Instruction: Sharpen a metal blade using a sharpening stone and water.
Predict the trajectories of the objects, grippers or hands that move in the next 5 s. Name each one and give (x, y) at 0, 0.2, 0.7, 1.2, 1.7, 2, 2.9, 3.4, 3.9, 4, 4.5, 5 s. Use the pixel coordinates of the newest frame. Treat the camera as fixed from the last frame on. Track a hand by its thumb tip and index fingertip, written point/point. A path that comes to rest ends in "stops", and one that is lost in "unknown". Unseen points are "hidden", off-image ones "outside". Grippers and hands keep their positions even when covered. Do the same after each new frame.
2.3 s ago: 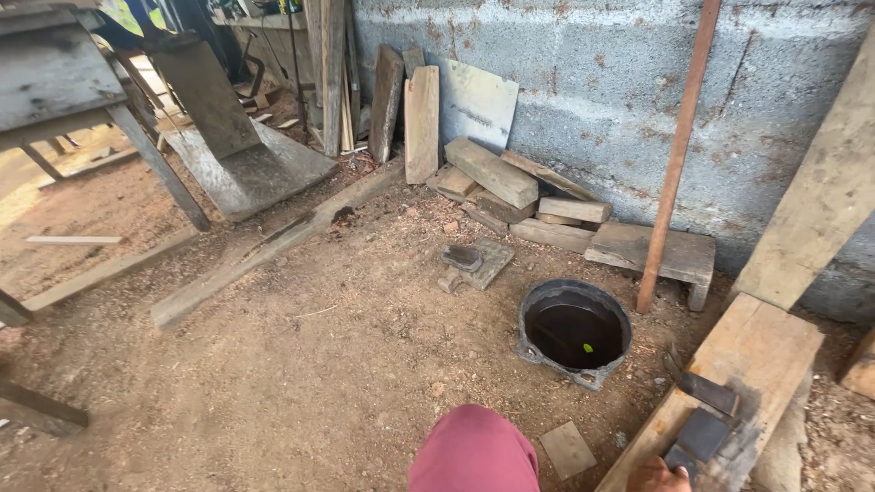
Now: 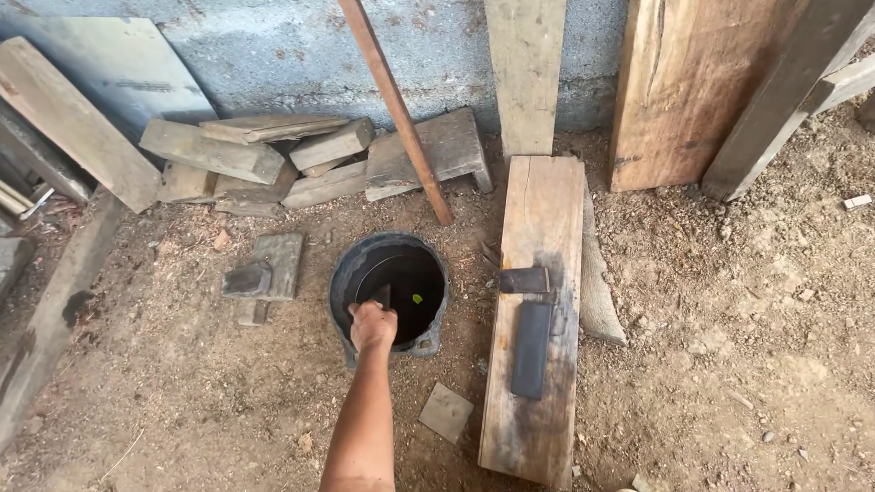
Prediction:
flat dark metal blade: (380, 301) (392, 295) (399, 300) (402, 303) (399, 320) (397, 325) (394, 324) (392, 326) (394, 334) (394, 336) (395, 346) (387, 320)
left hand: (393, 312)/(382, 305) (406, 313)/(395, 306) (406, 317)/(397, 310) (402, 316)/(395, 312) (389, 321)/(393, 324) (405, 333)/(398, 326) (404, 347)/(396, 341) (392, 342)/(388, 333) (396, 342)/(389, 333) (395, 345)/(389, 336) (386, 342)/(393, 344) (401, 349)/(392, 339)

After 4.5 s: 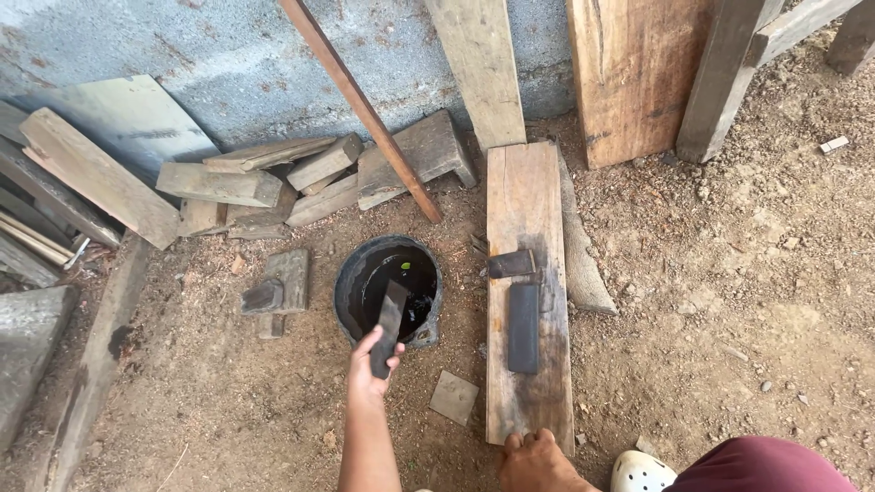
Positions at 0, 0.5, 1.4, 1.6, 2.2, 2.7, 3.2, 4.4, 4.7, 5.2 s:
flat dark metal blade: (388, 328) (382, 306) (417, 348) (420, 350) (520, 387) (517, 376) (516, 344) (523, 364) (522, 330) (521, 333)
left hand: (378, 324)/(387, 327) (397, 332)/(389, 324) (438, 370)/(418, 355) (439, 368)/(418, 354) (536, 409)/(511, 377) (528, 389)/(515, 356) (528, 366)/(514, 337) (537, 388)/(522, 354) (536, 354)/(521, 323) (533, 357)/(520, 325)
right hand: (514, 480)/(512, 453) (517, 486)/(521, 463) outside/(521, 467) outside/(520, 471) outside/(519, 463) outside/(541, 487) outside/(539, 488) outside/(534, 480) outside/(533, 482) outside/(536, 485)

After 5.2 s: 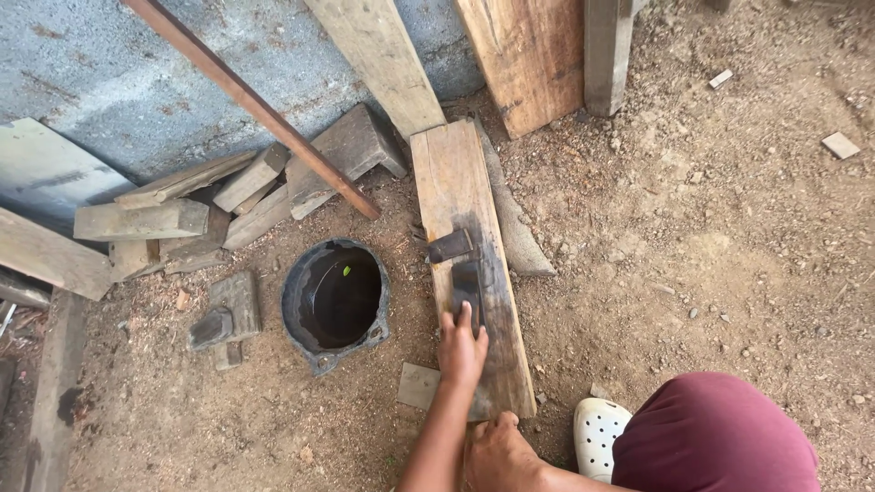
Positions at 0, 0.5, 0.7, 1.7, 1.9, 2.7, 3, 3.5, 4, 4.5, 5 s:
flat dark metal blade: (466, 312) (467, 320) (466, 307) (467, 314) (469, 332) (470, 326) (471, 325) (465, 318) (465, 320) (464, 344) (465, 352)
left hand: (480, 332)/(464, 304) (482, 338)/(465, 312) (482, 329)/(463, 303) (482, 333)/(465, 307) (484, 351)/(465, 324) (484, 343)/(467, 315) (486, 343)/(467, 317) (481, 337)/(462, 310) (481, 341)/(462, 314) (480, 368)/(462, 338) (482, 376)/(463, 344)
right hand: (483, 471)/(495, 451) (481, 477)/(493, 454) (480, 475)/(490, 453) (479, 481)/(491, 455) (479, 479)/(493, 457) (478, 467)/(489, 446) (480, 470)/(491, 450) (478, 479)/(488, 458) (478, 483)/(490, 459) (485, 491)/(490, 456) (481, 483)/(489, 457)

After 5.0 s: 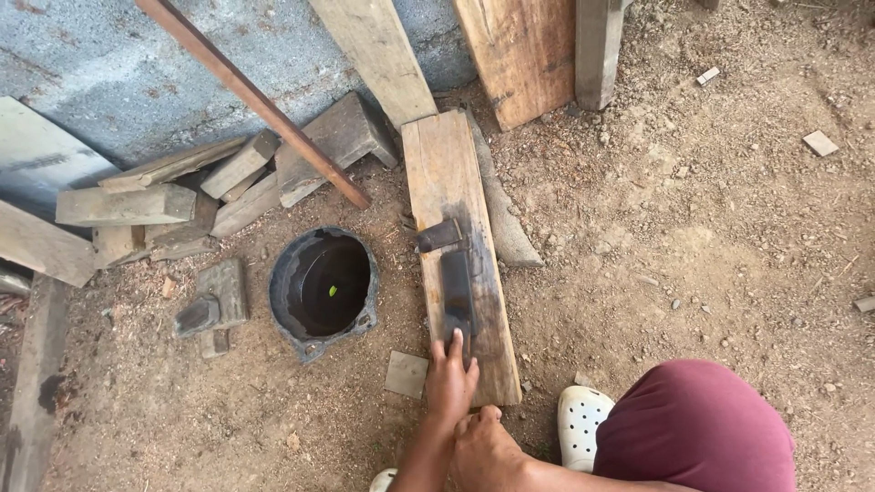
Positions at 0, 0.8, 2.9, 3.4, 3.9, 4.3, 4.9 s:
flat dark metal blade: (458, 340) (468, 324) (458, 282) (451, 276) (452, 317) (454, 342) (453, 331)
left hand: (475, 364)/(455, 332) (478, 348)/(461, 314) (479, 311)/(458, 290) (475, 309)/(455, 285) (470, 333)/(454, 310) (470, 350)/(452, 326) (468, 343)/(452, 321)

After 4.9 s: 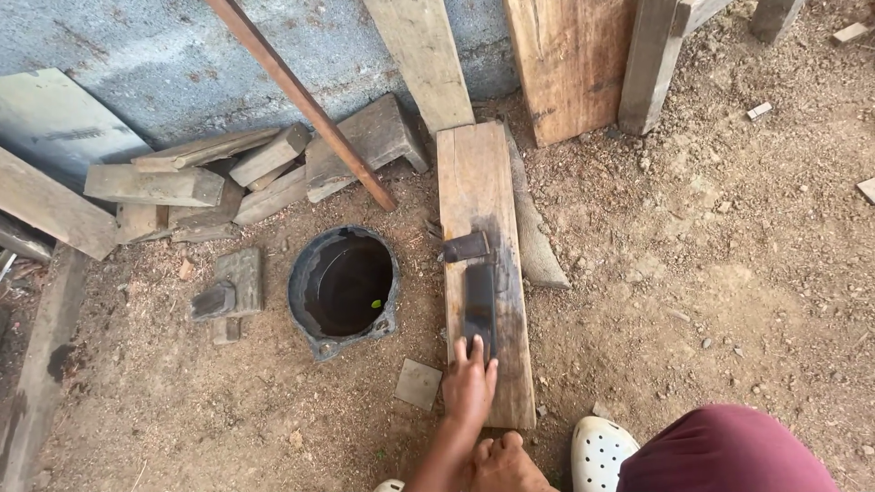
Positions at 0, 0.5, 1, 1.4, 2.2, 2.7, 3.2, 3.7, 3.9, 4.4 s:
flat dark metal blade: (477, 344) (480, 360) (478, 344) (478, 309) (473, 385) (476, 370) (477, 354) (475, 331) (478, 324) (478, 331)
left hand: (492, 357)/(477, 334) (494, 372)/(479, 347) (491, 363)/(475, 339) (492, 329)/(477, 309) (489, 399)/(471, 370) (492, 392)/(476, 366) (492, 378)/(475, 353) (491, 349)/(474, 327) (497, 337)/(476, 315) (495, 347)/(477, 324)
right hand: (489, 477)/(500, 470) (490, 471)/(497, 464) (491, 479)/(495, 464) (492, 482)/(493, 465) outside/(497, 471) outside/(497, 470) outside/(502, 479) outside/(497, 477) stops

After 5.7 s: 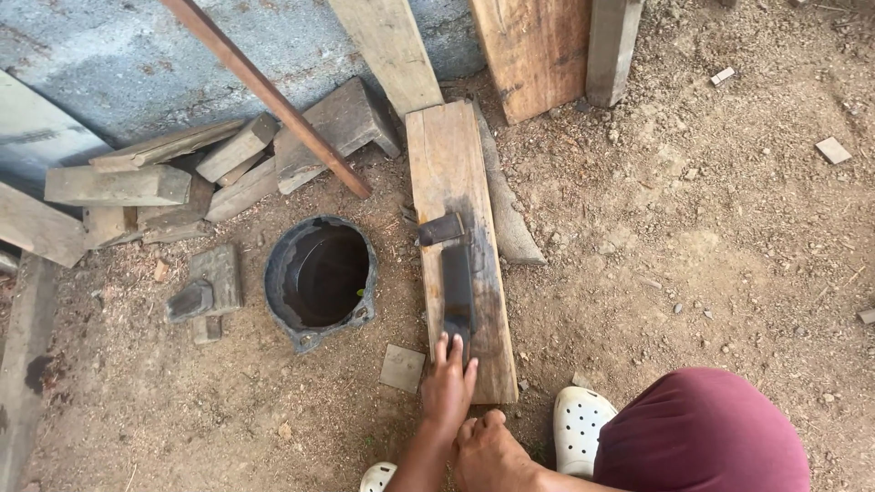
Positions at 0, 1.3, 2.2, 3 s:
flat dark metal blade: (457, 344) (448, 299) (447, 308) (443, 332)
left hand: (473, 358)/(457, 333) (461, 322)/(443, 301) (458, 335)/(442, 311) (457, 358)/(439, 333)
right hand: (470, 471)/(481, 449) (480, 449)/(475, 429) (472, 471)/(465, 426) (468, 461)/(470, 434)

